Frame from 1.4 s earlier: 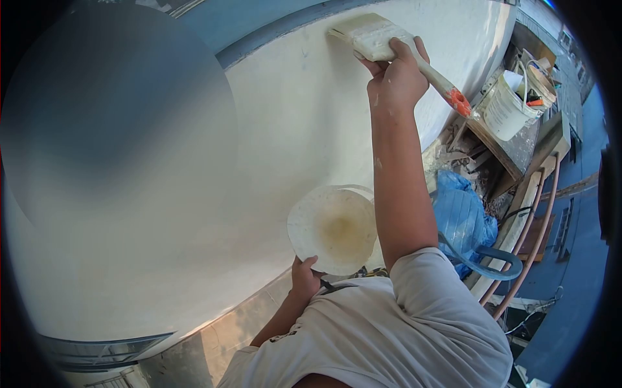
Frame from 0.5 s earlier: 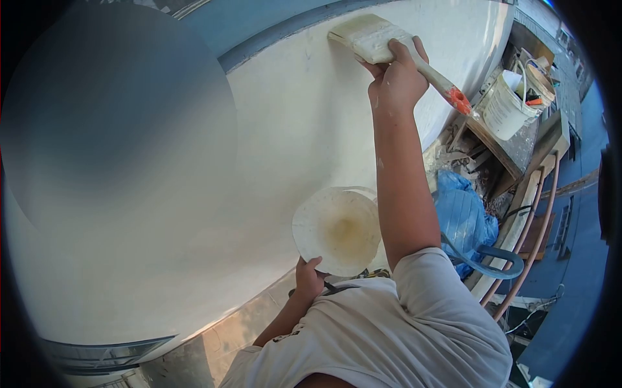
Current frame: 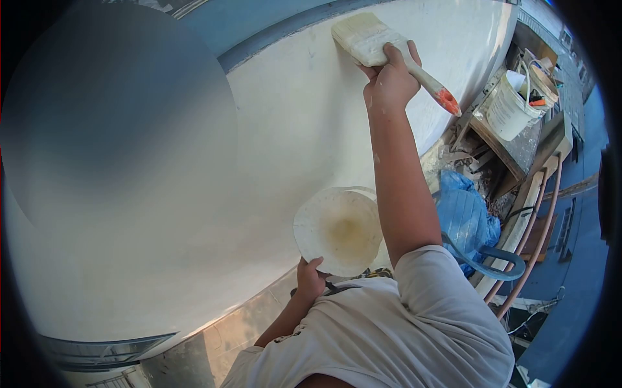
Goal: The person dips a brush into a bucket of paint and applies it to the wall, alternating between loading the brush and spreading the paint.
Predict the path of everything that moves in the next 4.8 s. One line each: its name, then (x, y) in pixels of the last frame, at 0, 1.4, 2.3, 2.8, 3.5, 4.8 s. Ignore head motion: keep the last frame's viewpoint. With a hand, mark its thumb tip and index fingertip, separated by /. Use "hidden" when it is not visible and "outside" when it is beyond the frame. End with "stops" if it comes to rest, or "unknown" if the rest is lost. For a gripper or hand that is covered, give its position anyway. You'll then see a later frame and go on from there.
wide paintbrush with orange-tipped handle: (383, 48) (390, 72) (410, 63) (406, 83) (457, 232) (449, 206)
white plastic paint bucket: (338, 231) (347, 231) (345, 229) (340, 229) (361, 221) (374, 206)
left hand: (321, 260)/(317, 244) (331, 259)/(326, 243) (326, 256)/(321, 242) (323, 257)/(318, 243) (341, 247)/(337, 232) (347, 237)/(343, 221)
right hand: (389, 47)/(407, 42) (395, 71)/(410, 64) (420, 59)/(429, 45) (412, 79)/(423, 67) (452, 241)/(451, 232) (447, 203)/(445, 182)

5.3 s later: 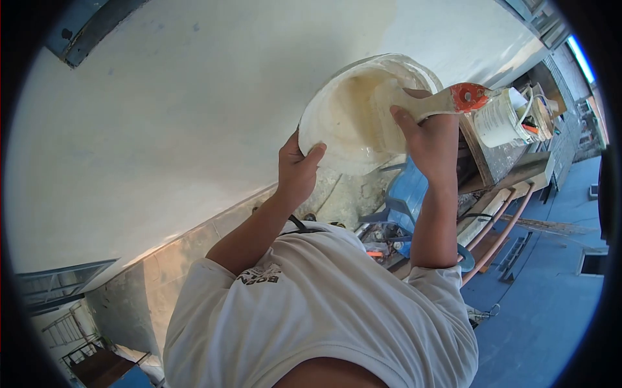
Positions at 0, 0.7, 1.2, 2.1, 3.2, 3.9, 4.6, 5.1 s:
wide paintbrush with orange-tipped handle: (408, 110) (372, 89) (357, 112) (367, 150) (429, 121) (401, 140) (459, 19) (452, 9)
white plastic paint bucket: (364, 114) (357, 111) (346, 123) (343, 141) (367, 117) (349, 128) (335, 140) (336, 140)
left hand: (323, 146)/(320, 122) (319, 147)/(309, 113) (312, 156)/(307, 137) (308, 155)/(313, 139) (347, 142)/(339, 130) (321, 151)/(316, 136) (308, 166)/(302, 148) (310, 169)/(303, 151)
right hand: (398, 110)/(405, 94) (360, 93)/(377, 101) (350, 113)/(362, 113) (366, 151)/(378, 134) (435, 117)/(433, 106) (402, 142)/(407, 124) (467, 21)/(475, 25) (459, 10)/(470, 17)

